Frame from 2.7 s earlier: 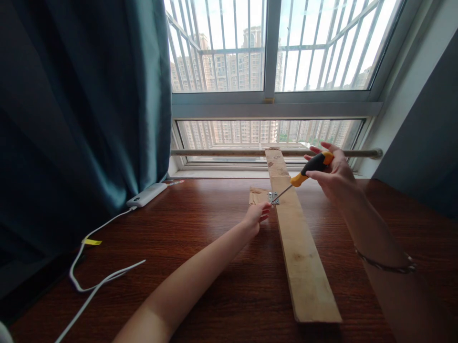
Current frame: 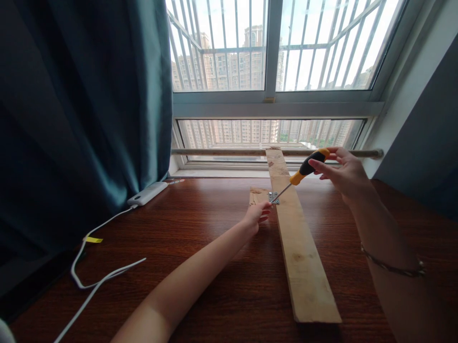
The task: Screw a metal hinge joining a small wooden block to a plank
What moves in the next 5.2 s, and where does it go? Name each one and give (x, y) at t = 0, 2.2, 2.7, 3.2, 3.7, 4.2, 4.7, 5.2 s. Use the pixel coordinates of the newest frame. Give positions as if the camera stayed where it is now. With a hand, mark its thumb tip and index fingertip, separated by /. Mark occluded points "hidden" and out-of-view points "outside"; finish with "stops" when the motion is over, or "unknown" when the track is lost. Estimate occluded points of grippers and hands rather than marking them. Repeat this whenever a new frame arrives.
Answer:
right hand: (310, 163)/(318, 154) (317, 156)/(331, 150) (316, 157)/(318, 146) (313, 164)/(323, 146) (304, 163)/(313, 152) (302, 165)/(310, 159) (303, 163)/(310, 159) (303, 162)/(312, 155)

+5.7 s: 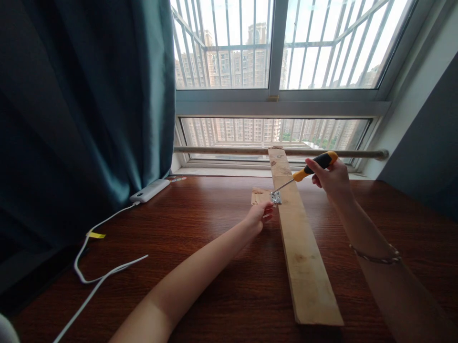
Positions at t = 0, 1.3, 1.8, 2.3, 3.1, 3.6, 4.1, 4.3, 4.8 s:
black and yellow screwdriver: (306, 171) (303, 172) (304, 171) (304, 168) (303, 170) (304, 169) (340, 167) (337, 188) (327, 211)
right hand: (305, 161)/(316, 165) (303, 162)/(314, 162) (301, 164)/(312, 167) (304, 166)/(313, 158) (298, 169)/(313, 162) (303, 168)/(314, 161) (346, 146)/(345, 154) (327, 170)/(336, 172) (312, 201)/(319, 201)

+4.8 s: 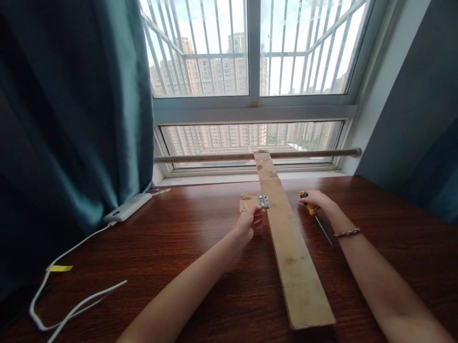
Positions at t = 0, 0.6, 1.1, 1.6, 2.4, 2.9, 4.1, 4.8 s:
right hand: (300, 201)/(306, 201) (285, 186)/(288, 186) (261, 208)/(262, 206) (262, 206)/(261, 205) (270, 189)/(268, 190) (261, 197)/(263, 195) (259, 197)/(261, 195) (266, 186)/(266, 185)

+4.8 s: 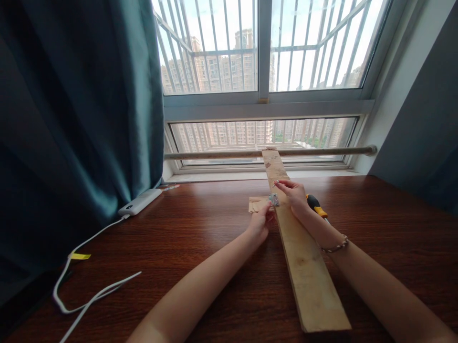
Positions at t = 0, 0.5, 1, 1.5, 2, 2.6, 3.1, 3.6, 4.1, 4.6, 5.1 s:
small wooden block: (258, 204) (237, 202) (186, 217) (178, 223) stops
left hand: (272, 203)/(271, 205) (245, 203)/(240, 200) (192, 217)/(186, 213) (227, 220)/(230, 218) (257, 234)/(258, 237) (202, 214)/(202, 215) (199, 214)/(197, 215) (199, 214)/(195, 213) (194, 214)/(191, 215) (248, 222)/(248, 218) (258, 190)/(269, 198)
right hand: (276, 183)/(276, 182) (287, 178)/(288, 184) (244, 227)/(245, 220) (257, 212)/(253, 222) (253, 212)/(251, 225) (254, 216)/(249, 225) (253, 218)/(248, 227) (253, 219)/(247, 228) (252, 219)/(247, 228) (284, 183)/(294, 198) (313, 215)/(321, 209)

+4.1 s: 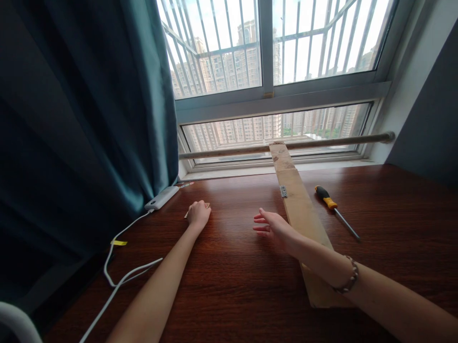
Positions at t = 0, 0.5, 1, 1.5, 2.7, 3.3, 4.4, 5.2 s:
black and yellow screwdriver: (331, 204) (331, 204) (331, 205) (336, 161) (311, 161) (302, 155) (302, 156) (304, 161)
left hand: (208, 207)/(206, 208) (258, 212)/(257, 209) (267, 183)/(277, 190) (279, 187)/(284, 191) (285, 190)/(288, 194) stops
right hand: (261, 209)/(257, 217) (288, 173)/(300, 187) (322, 205)/(330, 199) (335, 159)/(332, 162) (303, 163)/(309, 163) (295, 159)/(299, 155) (300, 158)/(309, 150) (298, 158)/(310, 151)

